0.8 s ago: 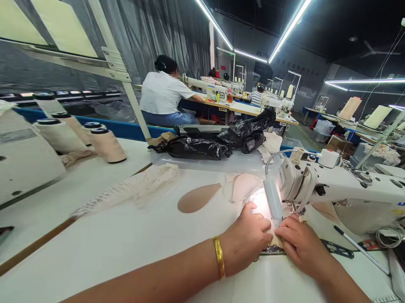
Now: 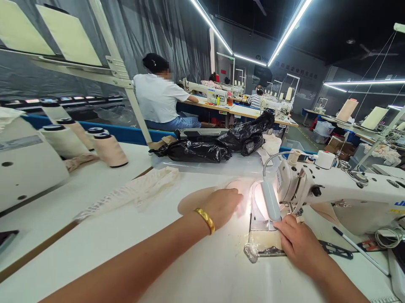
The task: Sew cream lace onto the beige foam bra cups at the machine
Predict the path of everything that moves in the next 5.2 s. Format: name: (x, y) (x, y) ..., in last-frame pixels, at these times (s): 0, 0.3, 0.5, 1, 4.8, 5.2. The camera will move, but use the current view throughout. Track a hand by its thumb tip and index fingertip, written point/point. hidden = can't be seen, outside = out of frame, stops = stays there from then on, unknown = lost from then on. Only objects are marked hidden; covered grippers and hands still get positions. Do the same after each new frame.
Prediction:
pale foam bra cup with cream lace: (238, 190) (232, 221) (239, 228) (247, 228) hidden hidden
left hand: (232, 206)/(234, 211) (259, 228)/(255, 238) (263, 227)/(260, 236) (270, 235)/(268, 228) (172, 158)/(168, 154) (156, 159)/(154, 158)
right hand: (285, 234)/(274, 231) (285, 232)/(274, 230) (286, 232)/(277, 234) (285, 231)/(277, 234) (195, 250)/(192, 255) (173, 201)/(163, 210)

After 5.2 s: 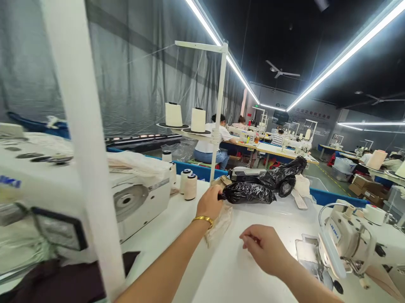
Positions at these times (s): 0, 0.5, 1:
left hand: (223, 195)/(223, 195) (218, 182)/(215, 183) (228, 191)/(227, 172)
right hand: (247, 237)/(239, 245) (228, 204)/(229, 186) (238, 197)/(235, 199)

